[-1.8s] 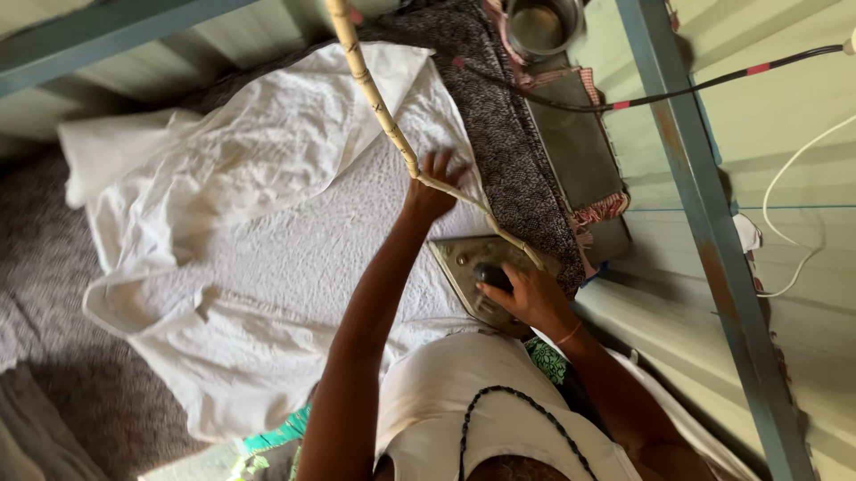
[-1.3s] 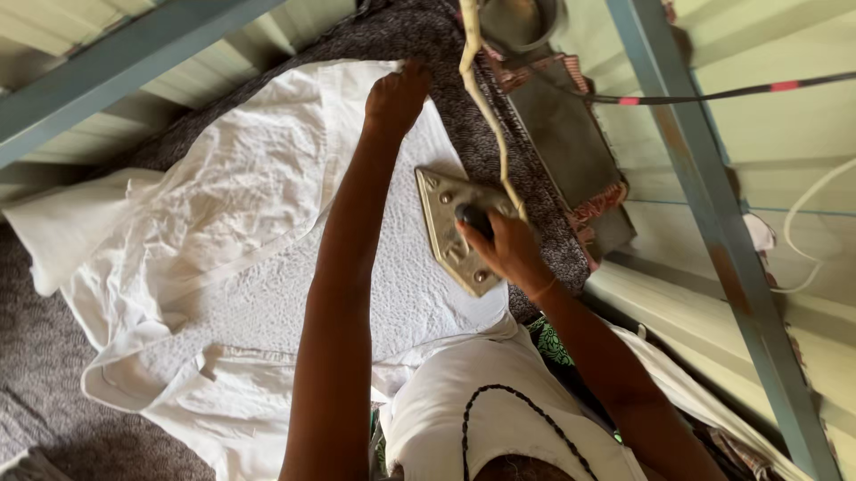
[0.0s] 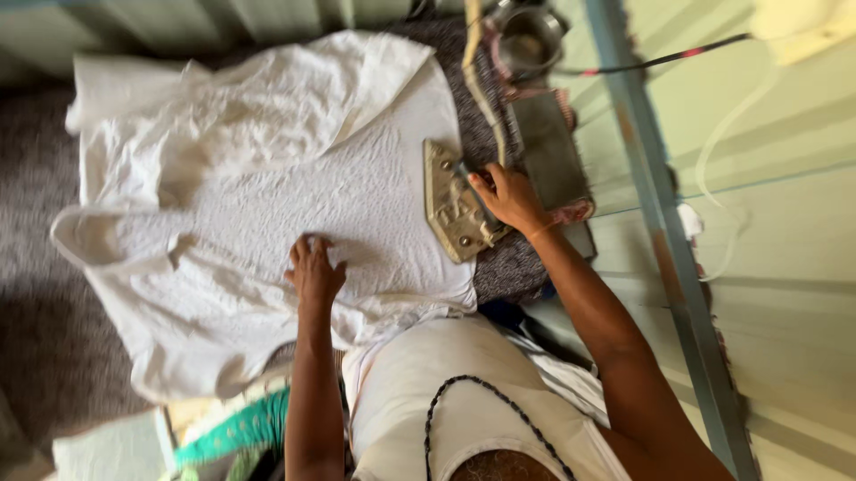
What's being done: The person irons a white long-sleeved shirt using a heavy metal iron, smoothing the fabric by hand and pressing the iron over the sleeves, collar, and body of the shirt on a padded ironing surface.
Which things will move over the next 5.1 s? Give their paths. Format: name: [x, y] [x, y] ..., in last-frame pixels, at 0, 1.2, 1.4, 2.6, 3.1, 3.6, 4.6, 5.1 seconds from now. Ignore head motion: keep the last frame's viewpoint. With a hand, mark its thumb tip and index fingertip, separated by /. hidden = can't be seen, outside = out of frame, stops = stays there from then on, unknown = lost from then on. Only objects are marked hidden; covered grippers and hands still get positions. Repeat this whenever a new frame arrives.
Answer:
heavy metal iron with black handle: [463, 203] [426, 254] [398, 255] [270, 190] [265, 183] [242, 181] [149, 219] [113, 242]
white long-sleeved shirt: [274, 214] [274, 214] [295, 223] [263, 199] [254, 202] [250, 195] [272, 197] [261, 240]
left hand: [344, 267]/[330, 247] [336, 271]/[337, 268] [194, 277]/[195, 278] [157, 63]/[156, 41] [91, 45]/[70, 37] [120, 182]/[90, 160] [50, 232]/[58, 231] [146, 389]/[136, 384]
right hand: [473, 176]/[480, 183] [405, 243]/[429, 231] [375, 269]/[401, 250] [235, 202]/[267, 179] [227, 200]/[260, 182] [200, 176]/[233, 162] [103, 234]/[129, 212] [210, 237]/[201, 203]

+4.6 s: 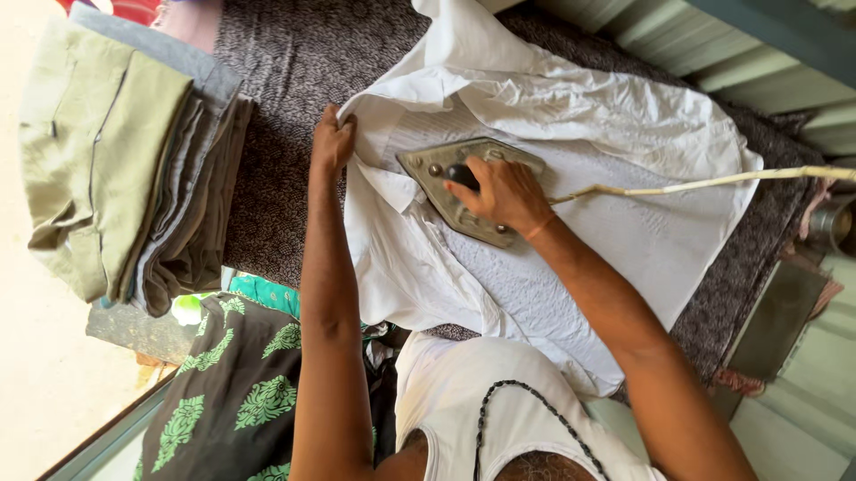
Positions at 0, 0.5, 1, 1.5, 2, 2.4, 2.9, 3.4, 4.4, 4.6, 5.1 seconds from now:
heavy metal iron with black handle: [471, 187] [427, 185] [427, 185] [427, 185] [382, 209] [425, 220] [592, 304] [713, 268] [759, 268] stops
white long-sleeved shirt: [535, 207] [507, 241] [507, 241] [507, 241] [507, 241] [507, 241] [507, 241] [490, 225] [517, 239] [510, 242] [496, 227]
left hand: [349, 118]/[350, 118] [339, 296]/[324, 280] [358, 355]/[338, 348] [432, 417]/[422, 406] [394, 419]/[386, 414] [425, 387]/[418, 375] [496, 370]/[487, 367] [373, 335]/[366, 325] [366, 222]/[359, 211] [385, 193]/[373, 189] [364, 157]/[354, 158]
right hand: [449, 188]/[471, 177] [492, 225]/[509, 195] [580, 297]/[604, 269] [709, 302]/[713, 296] [386, 205]/[384, 181] [405, 206]/[426, 193] [600, 300]/[611, 286] [745, 256]/[756, 264] [568, 339]/[569, 326] [575, 353]/[582, 340] [627, 337]/[625, 326]

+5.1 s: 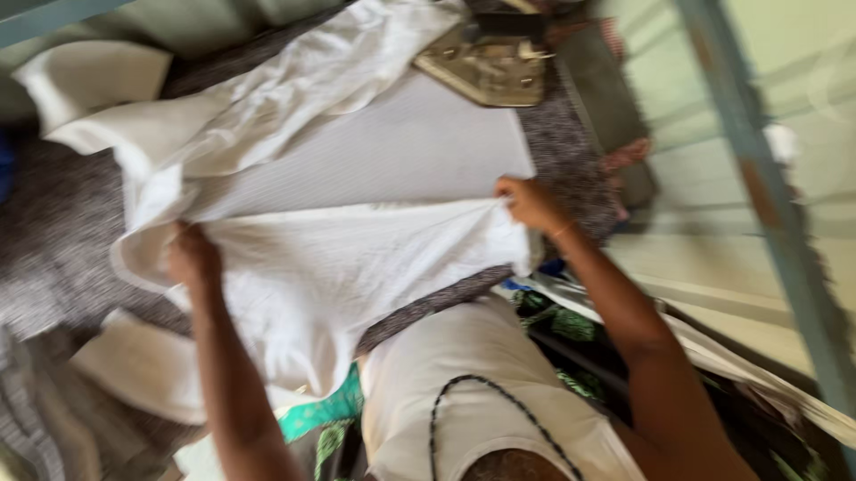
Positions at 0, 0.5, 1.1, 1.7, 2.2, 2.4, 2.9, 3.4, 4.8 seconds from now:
white long-sleeved shirt: [328, 200] [333, 184] [334, 186] [376, 190] [407, 190] [407, 190] [292, 206] [266, 196] [311, 189]
left hand: [192, 227]/[190, 234] [201, 213]/[198, 221] [341, 320]/[342, 309] [354, 311]/[364, 300] [461, 253]/[435, 228] [455, 257]/[421, 238] [171, 320]/[171, 327] [152, 272]/[133, 265] [171, 310]/[178, 319]
right hand: [508, 204]/[500, 196] [534, 127]/[541, 111] [532, 209]/[531, 214] [543, 214]/[544, 217] [487, 245]/[476, 224] [558, 190]/[568, 164] [357, 259]/[357, 223] [302, 284]/[291, 251] [286, 292]/[264, 266]

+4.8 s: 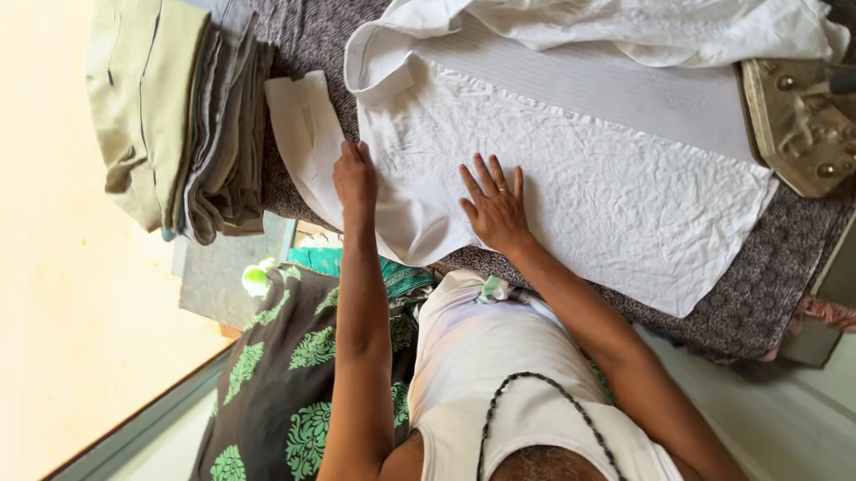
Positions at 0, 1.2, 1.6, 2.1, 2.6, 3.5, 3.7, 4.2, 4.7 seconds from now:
heavy metal iron with black handle: [802, 120] [802, 120] [802, 120] [802, 120] [734, 126] [719, 95] [751, 78] [677, 137] [633, 268]
white long-sleeved shirt: [555, 131] [541, 110] [541, 110] [541, 110] [520, 89] [542, 107] [542, 107] [542, 107] [590, 121]
left hand: [361, 143]/[357, 154] [558, 220]/[553, 185] [584, 221]/[574, 187] [611, 170]/[611, 134] [666, 19]/[671, 9] [664, 89]/[666, 84] [560, 250]/[554, 267] [526, 264]/[527, 263] [459, 238]/[472, 248]
right hand: [462, 203]/[463, 168] [575, 219]/[596, 189] [680, 238]/[708, 215] [835, 181]/outside [816, 107]/[843, 93] [829, 16]/[835, 45] outside [777, 106]/[755, 132] [636, 310]/[645, 288]

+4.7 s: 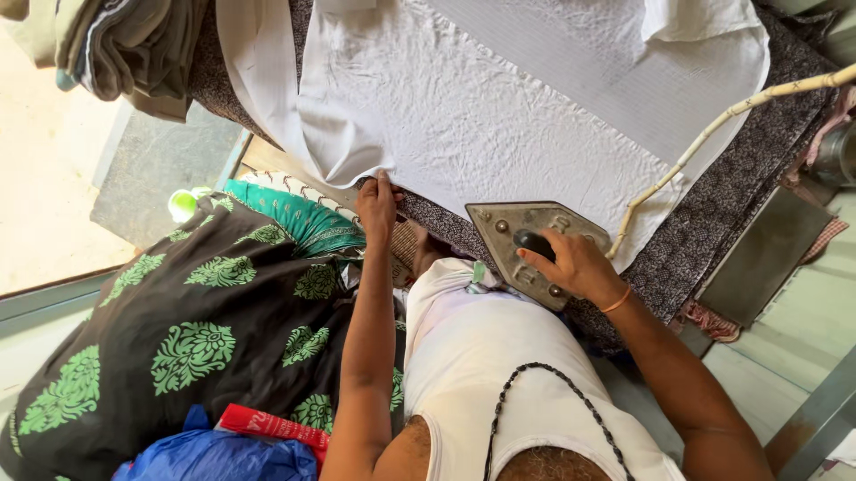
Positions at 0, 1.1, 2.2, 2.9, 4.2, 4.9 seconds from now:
heavy metal iron with black handle: [538, 249] [460, 145] [460, 145] [460, 145] [435, 170] [399, 102]
white long-sleeved shirt: [528, 100] [533, 104] [531, 99] [540, 78] [479, 40] [470, 19]
left hand: [382, 171]/[393, 187] [442, 246]/[444, 248] [667, 318]/[680, 271] [499, 248]/[504, 242] [279, 83]/[287, 99] [292, 2]/outside
right hand: [522, 255]/[536, 243] [590, 252]/[617, 229] [716, 189]/[716, 191] [552, 208]/[580, 182] [401, 159]/[425, 161] [366, 77]/[394, 87]

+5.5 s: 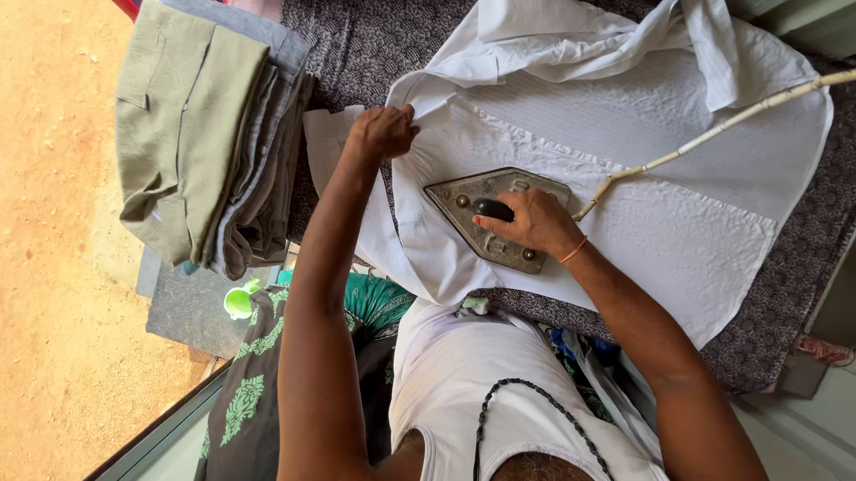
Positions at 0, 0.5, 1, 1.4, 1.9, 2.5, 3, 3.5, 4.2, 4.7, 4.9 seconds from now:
heavy metal iron with black handle: [500, 216] [492, 209] [495, 188] [491, 183] [486, 179] [494, 195] [464, 178] [447, 178] [450, 188] [430, 188] [427, 186]
white long-sleeved shirt: [588, 163] [592, 165] [595, 160] [594, 158] [588, 155] [592, 158] [585, 149] [565, 163] [578, 162] [593, 182] [611, 187]
left hand: [418, 128]/[402, 124] [423, 132]/[406, 130] [383, 119]/[383, 123] [395, 133]/[389, 138] [385, 135]/[383, 142] [414, 131]/[407, 97] [408, 125]/[395, 114] [337, 211]/[318, 199] [410, 218]/[402, 228] [407, 225]/[404, 230] [403, 224]/[401, 232]
right hand: [477, 224]/[502, 216] [470, 216]/[495, 210] [482, 164]/[504, 175] [478, 161]/[495, 169] [475, 159]/[494, 164] [467, 186]/[485, 188] [434, 174]/[456, 169] [424, 167]/[449, 165] [425, 178]/[447, 173] [398, 197]/[435, 177] [468, 237]/[481, 198]

